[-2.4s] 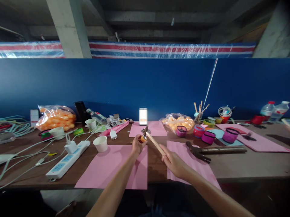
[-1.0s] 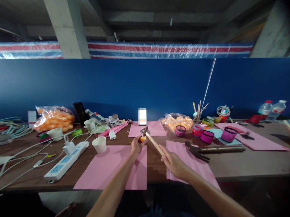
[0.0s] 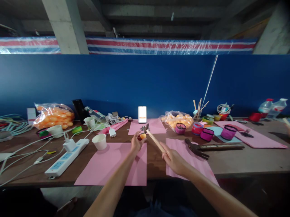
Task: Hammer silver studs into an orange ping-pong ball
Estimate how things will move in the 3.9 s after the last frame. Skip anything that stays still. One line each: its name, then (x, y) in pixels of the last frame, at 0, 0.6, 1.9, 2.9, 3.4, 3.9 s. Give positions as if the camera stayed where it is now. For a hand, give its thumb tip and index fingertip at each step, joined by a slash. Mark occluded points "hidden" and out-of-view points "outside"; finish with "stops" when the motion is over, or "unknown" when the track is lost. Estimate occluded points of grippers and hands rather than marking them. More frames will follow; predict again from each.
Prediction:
small hammer with light wooden handle: (157, 142) (155, 144) (156, 142) (167, 133) stops
right hand: (165, 153)/(159, 142) (163, 154)/(158, 143) (164, 152)/(159, 141) (172, 140)/(167, 131) (175, 138)/(170, 135) (165, 136)/(161, 130)

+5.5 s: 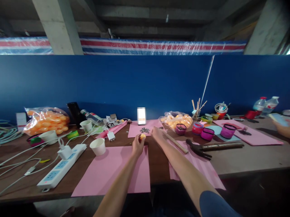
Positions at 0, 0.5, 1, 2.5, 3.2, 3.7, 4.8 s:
right hand: (151, 132)/(153, 130) (154, 130)/(155, 130) (155, 133)/(153, 133) (150, 139)/(149, 139) (150, 139)/(148, 140) stops

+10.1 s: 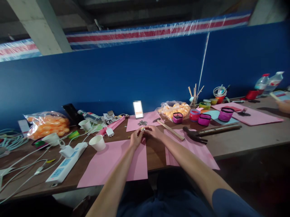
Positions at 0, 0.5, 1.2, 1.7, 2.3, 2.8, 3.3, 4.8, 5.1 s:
right hand: (145, 131)/(142, 129) (144, 132)/(142, 130) (145, 131)/(143, 128) (144, 124)/(143, 124) (145, 125)/(146, 124) (145, 126)/(146, 125) unknown

